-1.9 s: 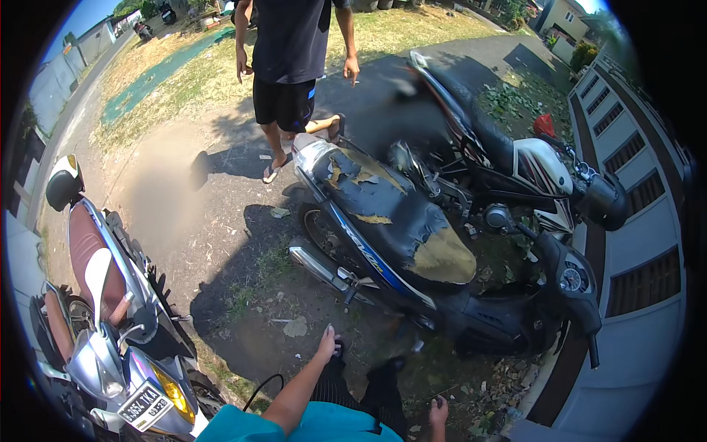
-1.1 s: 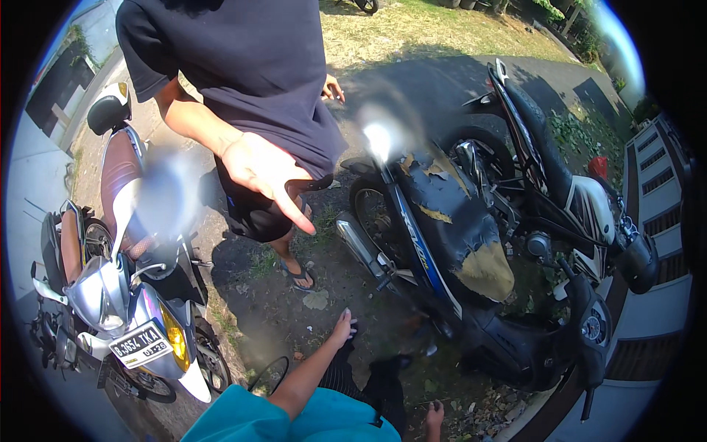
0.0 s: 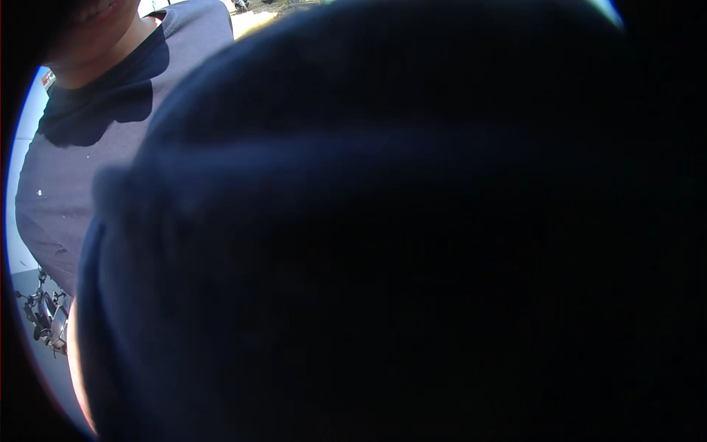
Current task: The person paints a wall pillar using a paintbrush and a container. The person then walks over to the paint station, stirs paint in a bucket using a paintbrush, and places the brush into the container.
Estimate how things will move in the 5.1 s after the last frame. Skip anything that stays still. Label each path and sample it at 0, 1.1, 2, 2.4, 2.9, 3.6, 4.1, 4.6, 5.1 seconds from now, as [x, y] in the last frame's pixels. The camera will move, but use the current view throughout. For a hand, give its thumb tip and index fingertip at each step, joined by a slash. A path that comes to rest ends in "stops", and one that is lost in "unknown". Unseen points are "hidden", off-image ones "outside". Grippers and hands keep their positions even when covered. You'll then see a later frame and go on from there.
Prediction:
left hand: [334, 327]/[333, 327] [330, 327]/[331, 329] [328, 327]/[328, 329] [326, 326]/[328, 328] [328, 322]/[329, 323] [334, 324]/[333, 326] [399, 266]/[407, 238] [464, 295]/[477, 266] outside
right hand: [427, 407]/[430, 405] [430, 408]/[433, 406] [427, 406]/[432, 403] [429, 406]/[433, 404] [427, 405]/[433, 402] [428, 401]/[433, 397] [446, 285]/[450, 263] [497, 319]/[505, 299] outside

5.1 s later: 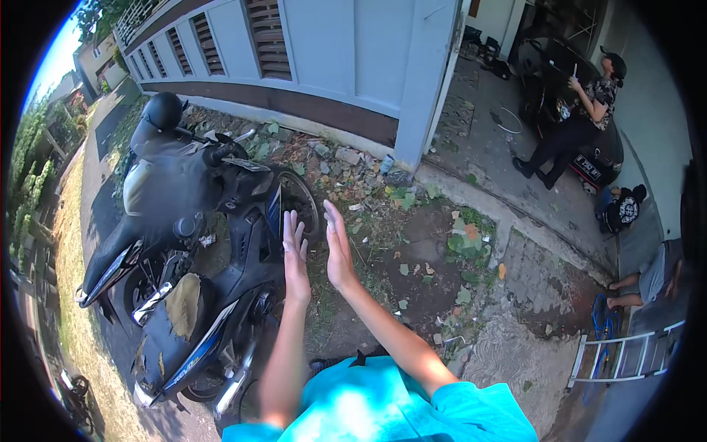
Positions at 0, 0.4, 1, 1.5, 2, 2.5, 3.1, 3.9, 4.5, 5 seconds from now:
left hand: [285, 244]/[288, 216] [436, 197]/[422, 185] [441, 127]/[432, 125] [458, 100]/[451, 100] [473, 75]/[464, 74] [468, 65]/[459, 63] [425, 76]/[420, 78] [473, 175]/[464, 188] [517, 181]/[510, 193] [494, 150]/[487, 158]
right hand: [332, 224]/[329, 203] [459, 204]/[455, 196] [469, 141]/[465, 140] [483, 114]/[477, 112] [490, 85]/[483, 82] [480, 70]/[476, 69] [469, 33]/[461, 36] [462, 163]/[453, 170] [509, 176]/[501, 181] [495, 150]/[485, 147]

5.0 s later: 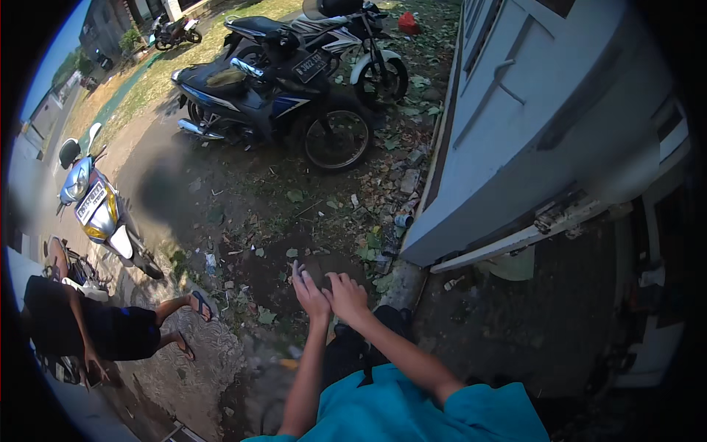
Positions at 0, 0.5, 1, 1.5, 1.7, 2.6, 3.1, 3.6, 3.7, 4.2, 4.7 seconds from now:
paintbrush with red-tipped wooden handle: [453, 283] [453, 283] [453, 283] [450, 281] [456, 282] [451, 307] [440, 271] [373, 237] [356, 234] [336, 236] [340, 245]
left hand: [304, 274]/[296, 263] [413, 279]/[408, 276] [428, 293]/[422, 290] [410, 303]/[403, 298] [411, 301]/[403, 294] [435, 278]/[437, 265] [387, 227]/[385, 216] [355, 208]/[357, 199] [351, 202]/[352, 192] [324, 197]/[325, 189] [319, 215]/[321, 205]
right hand: [326, 293]/[331, 277] [436, 318]/[435, 317] [461, 309]/[460, 310] [453, 278]/[454, 283] [458, 281]/[460, 284] [445, 317]/[456, 322] [435, 283]/[446, 286] [372, 253]/[378, 257] [356, 251]/[360, 255] [335, 255]/[337, 259] [338, 264]/[344, 275]

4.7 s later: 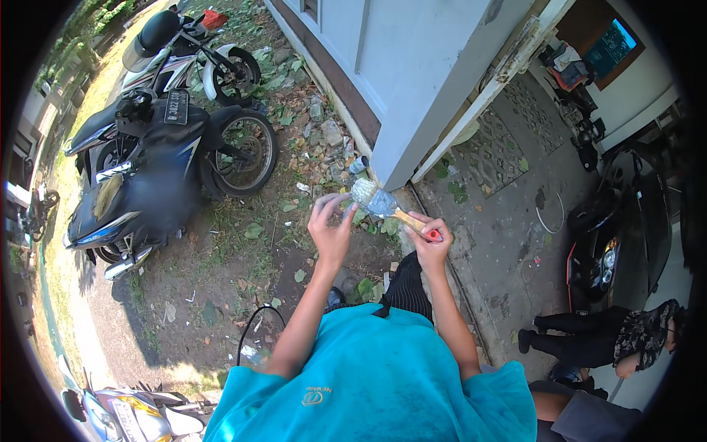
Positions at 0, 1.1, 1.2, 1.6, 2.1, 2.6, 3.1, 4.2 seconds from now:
paintbrush with red-tipped wooden handle: [395, 212] [397, 218] [402, 227] [450, 282] [479, 352] [473, 358] [361, 259] [346, 148]
left hand: [351, 206]/[346, 196] [346, 213]/[328, 189] [355, 223]/[347, 198] [421, 248]/[424, 241] [481, 329]/[481, 323] [469, 329]/[472, 327] [346, 245]/[347, 239] [323, 138]/[326, 140]
right hand: [407, 229]/[423, 231] [413, 229]/[429, 228] [415, 236]/[429, 234] [459, 306]/[465, 310] [479, 366]/[476, 366] [475, 376]/[468, 374] [364, 263]/[374, 264] [349, 145]/[359, 156]

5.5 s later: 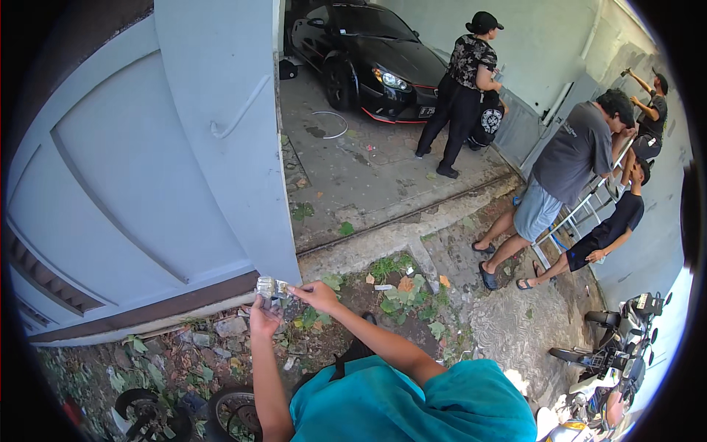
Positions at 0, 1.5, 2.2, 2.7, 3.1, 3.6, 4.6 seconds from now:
paintbrush with red-tipped wooden handle: [283, 290] [264, 341] [256, 298] [273, 294] [269, 306] [254, 304] [277, 295]
left hand: [260, 295]/[265, 294] [255, 354]/[258, 354] [232, 299]/[233, 300] [247, 287]/[253, 292] [247, 293]/[252, 293] [233, 301]/[235, 296] [258, 296]/[253, 300]
right hand: [291, 291]/[298, 298] [273, 337]/[285, 339] [263, 294]/[267, 307] [279, 302]/[283, 305] [275, 305]/[277, 315] [258, 304]/[262, 312] [285, 298]/[293, 299]

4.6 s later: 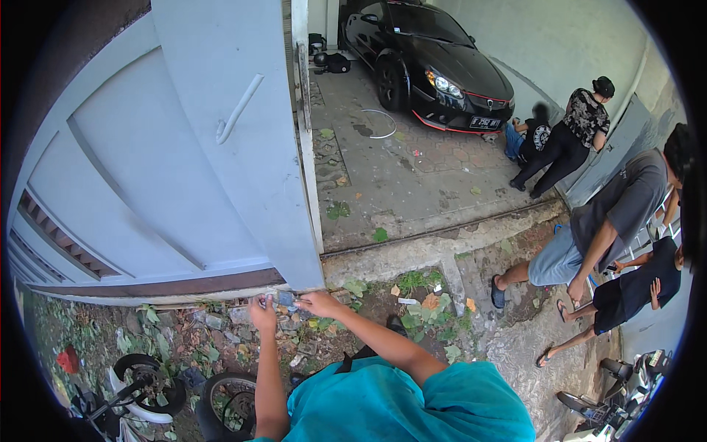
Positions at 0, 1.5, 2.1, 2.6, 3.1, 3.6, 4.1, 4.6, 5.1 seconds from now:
paintbrush with red-tipped wooden handle: [289, 299] [301, 310] [296, 314] [291, 311] [288, 315] [336, 327] [352, 326] [366, 318] [355, 323]
left hand: [270, 297]/[264, 299] [280, 306]/[279, 306] [275, 312]/[275, 316] [268, 304]/[269, 305] [265, 309]/[266, 313] [317, 314]/[315, 320] [326, 328]/[322, 330] [298, 316]/[279, 312] [296, 305]/[280, 306]
right hand: [296, 305]/[304, 306] [307, 314]/[311, 318] [304, 318]/[312, 321] [300, 315]/[307, 319] [301, 320]/[307, 322] [340, 327]/[345, 330] [355, 328]/[360, 333] [368, 320]/[374, 326] [357, 324]/[361, 331]

